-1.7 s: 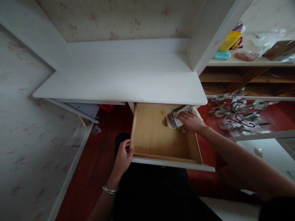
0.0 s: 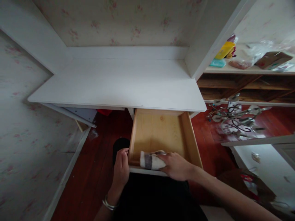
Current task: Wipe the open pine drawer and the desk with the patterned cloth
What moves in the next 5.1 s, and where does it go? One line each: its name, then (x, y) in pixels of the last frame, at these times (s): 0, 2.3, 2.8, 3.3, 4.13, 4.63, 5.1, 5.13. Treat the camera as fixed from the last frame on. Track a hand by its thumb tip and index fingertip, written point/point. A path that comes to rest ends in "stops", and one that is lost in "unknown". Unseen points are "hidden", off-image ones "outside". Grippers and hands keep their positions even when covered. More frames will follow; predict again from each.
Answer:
patterned cloth: hidden (213, 154) (197, 143) (186, 131) (168, 113) (140, 118) (169, 120) (171, 120)
pine drawer with white front: (162, 141) (160, 130) (161, 115) stops
left hand: (124, 153)/(128, 150) (126, 143)/(119, 137) (131, 116)/(129, 105) (132, 108)/(132, 100) (125, 99)/(122, 95) stops

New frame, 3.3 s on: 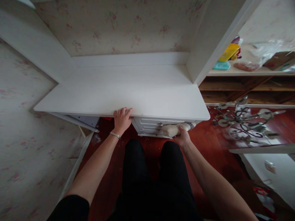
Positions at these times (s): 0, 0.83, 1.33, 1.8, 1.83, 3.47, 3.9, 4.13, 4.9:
patterned cloth: (188, 142) (169, 123) (140, 126) (171, 129) (173, 128) (179, 128) (163, 123) (135, 122) hidden
left hand: (131, 117)/(132, 109) (125, 108)/(122, 103) stops

